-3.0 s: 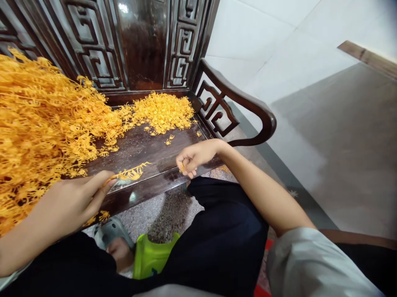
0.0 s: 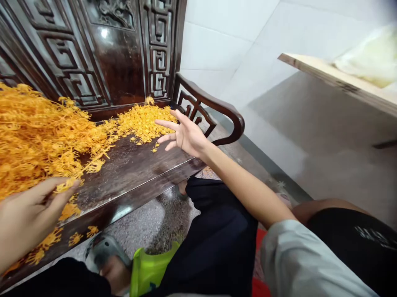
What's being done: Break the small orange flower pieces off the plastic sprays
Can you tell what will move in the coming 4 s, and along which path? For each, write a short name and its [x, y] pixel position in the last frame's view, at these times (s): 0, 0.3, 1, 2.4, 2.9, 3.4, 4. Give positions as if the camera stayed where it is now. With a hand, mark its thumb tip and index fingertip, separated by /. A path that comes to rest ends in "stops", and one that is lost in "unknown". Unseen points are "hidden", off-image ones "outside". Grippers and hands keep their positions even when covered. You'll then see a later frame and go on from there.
orange plastic flower spray: hidden [108, 179] [117, 176] [115, 193] [109, 183] [104, 174] [122, 178]
right hand: [166, 125]/[158, 127] [152, 160]/[147, 154] [167, 116]/[163, 125] [115, 189]/[122, 185] [165, 177]/[165, 177] [148, 146]/[147, 143] [126, 183]/[133, 185]

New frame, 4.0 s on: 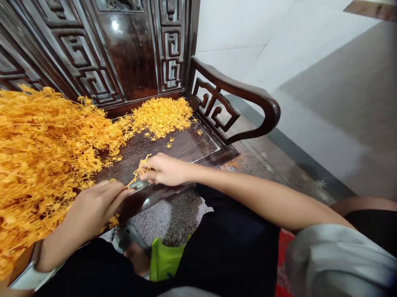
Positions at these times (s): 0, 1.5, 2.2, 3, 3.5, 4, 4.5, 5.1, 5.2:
orange plastic flower spray: [136, 176] [120, 184] [138, 194] [122, 203] [126, 200] [136, 218] [130, 204] [129, 188] [127, 188]
left hand: [130, 193]/[121, 202] [129, 177]/[129, 188] [140, 179]/[140, 183] [121, 182]/[120, 188] [128, 177]/[126, 184] [133, 189]/[129, 209] [128, 182]/[126, 197] [121, 173]/[120, 182] [117, 173]/[118, 182]
right hand: [140, 182]/[147, 184] [163, 137]/[163, 140] [151, 172]/[158, 176] [182, 178]/[183, 175] [140, 180]/[146, 177] [182, 149]/[183, 152] [176, 118]/[173, 124] [135, 196]/[144, 190] [131, 189]/[145, 188]

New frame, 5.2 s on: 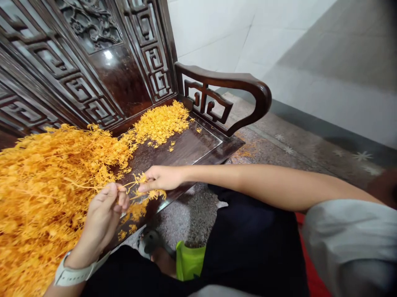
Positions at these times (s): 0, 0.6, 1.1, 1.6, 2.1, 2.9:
orange plastic flower spray: [132, 194] [138, 197] [143, 244] [131, 209] [130, 210] [129, 197]
left hand: [121, 182]/[124, 190] [136, 198]/[139, 207] [130, 210]/[135, 223] [121, 199]/[128, 208] [124, 197]/[130, 206] [128, 195]/[132, 203]
right hand: [136, 195]/[149, 192] [145, 159]/[164, 166] [169, 123]/[180, 134] [152, 99]/[155, 104] [131, 185]/[141, 187] [134, 156]/[157, 162]

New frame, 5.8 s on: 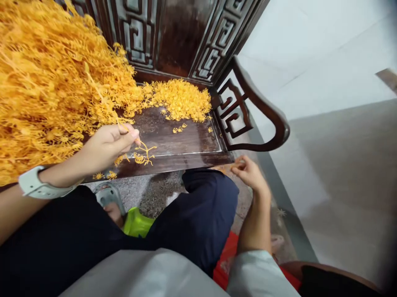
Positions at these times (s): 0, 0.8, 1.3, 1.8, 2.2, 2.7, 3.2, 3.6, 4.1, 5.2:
orange plastic flower spray: [135, 142] [135, 140] [129, 127] [67, 102] [112, 109] [132, 124] [122, 141] [120, 120] [140, 140] [161, 132]
small orange flower piece: hidden hidden [170, 148] [181, 138] [188, 132] hidden hidden hidden hidden hidden
small orange flower piece: hidden hidden hidden hidden hidden [159, 138] [152, 177] hidden hidden hidden
left hand: [142, 133]/[137, 147] [138, 129]/[136, 142] [131, 117]/[129, 129] [104, 100]/[84, 106] [111, 85]/[106, 104] [128, 104]/[126, 117] [112, 127]/[103, 116] [108, 94]/[103, 100] [140, 119]/[135, 125] [168, 122]/[165, 123]
right hand: [225, 160]/[227, 154] [155, 151]/[151, 130] [160, 144]/[169, 147] [179, 185]/[184, 184] [190, 120]/[188, 134] [148, 147]/[154, 145] [163, 194]/[172, 197] [197, 117]/[199, 116] [158, 151]/[161, 138] [191, 105]/[190, 105]

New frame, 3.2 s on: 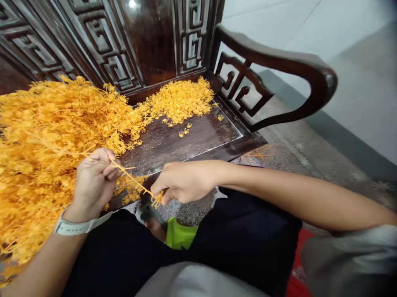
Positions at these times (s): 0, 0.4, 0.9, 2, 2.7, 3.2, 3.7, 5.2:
orange plastic flower spray: [124, 172] [117, 154] [138, 166] [157, 150] [155, 149] [142, 176] [133, 157] [132, 174]
left hand: [111, 163]/[101, 158] [99, 138]/[97, 145] [129, 149]/[130, 154] [159, 138]/[158, 140] [158, 154]/[145, 154] [145, 157]/[136, 162] [136, 145]/[130, 146] [135, 154]/[132, 149]
right hand: [176, 213]/[182, 218] [173, 129]/[176, 127] [155, 172]/[158, 156] [171, 114]/[174, 113] [166, 123]/[176, 139] [193, 122]/[195, 127] [195, 100]/[192, 107] [194, 139]/[194, 141]

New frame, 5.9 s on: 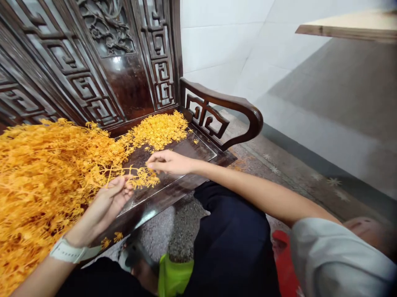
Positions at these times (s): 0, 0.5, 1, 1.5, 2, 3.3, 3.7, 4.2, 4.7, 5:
orange plastic flower spray: [133, 176] [136, 183] [126, 177] [127, 181] [120, 178] [130, 184] [127, 181] [120, 186] [127, 180] [139, 178]
small orange flower piece: hidden hidden hidden [159, 162] [164, 183] hidden hidden hidden hidden hidden
small orange flower piece: hidden hidden hidden hidden hidden [151, 167] [154, 159] [172, 190] hidden hidden
left hand: [129, 179]/[130, 175] [136, 185]/[134, 187] [126, 190]/[118, 191] [125, 198]/[115, 201] [111, 183]/[110, 182] [128, 191]/[127, 200] [122, 189]/[122, 195] [116, 189]/[116, 192] [124, 184]/[125, 186] [143, 180]/[138, 189]
right hand: [148, 167]/[149, 169] [144, 174]/[149, 177] [148, 161]/[153, 165] [162, 160]/[162, 160] [169, 183]/[168, 180] [143, 165]/[155, 165] [145, 150]/[156, 154] [168, 189]/[170, 186] [155, 157]/[155, 157] [138, 173]/[139, 171]

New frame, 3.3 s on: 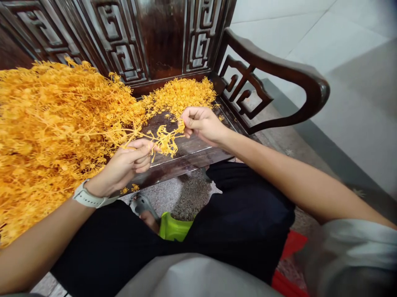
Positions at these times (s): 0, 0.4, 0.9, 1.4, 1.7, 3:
orange plastic flower spray: [158, 140] [156, 136] [143, 142] [151, 137] [165, 137] [151, 138]
small orange flower piece: [182, 126] [183, 120] [198, 155] hidden hidden hidden
left hand: [156, 146]/[153, 155] [149, 143]/[149, 148] [140, 144]/[140, 147] [147, 141]/[148, 143] [170, 140]/[162, 148] [150, 136]/[148, 147]
right hand: [177, 120]/[184, 126] [177, 106]/[186, 115] [197, 152]/[196, 152] [185, 119]/[183, 119] [171, 128]/[168, 128] [277, 35]/[224, 94]

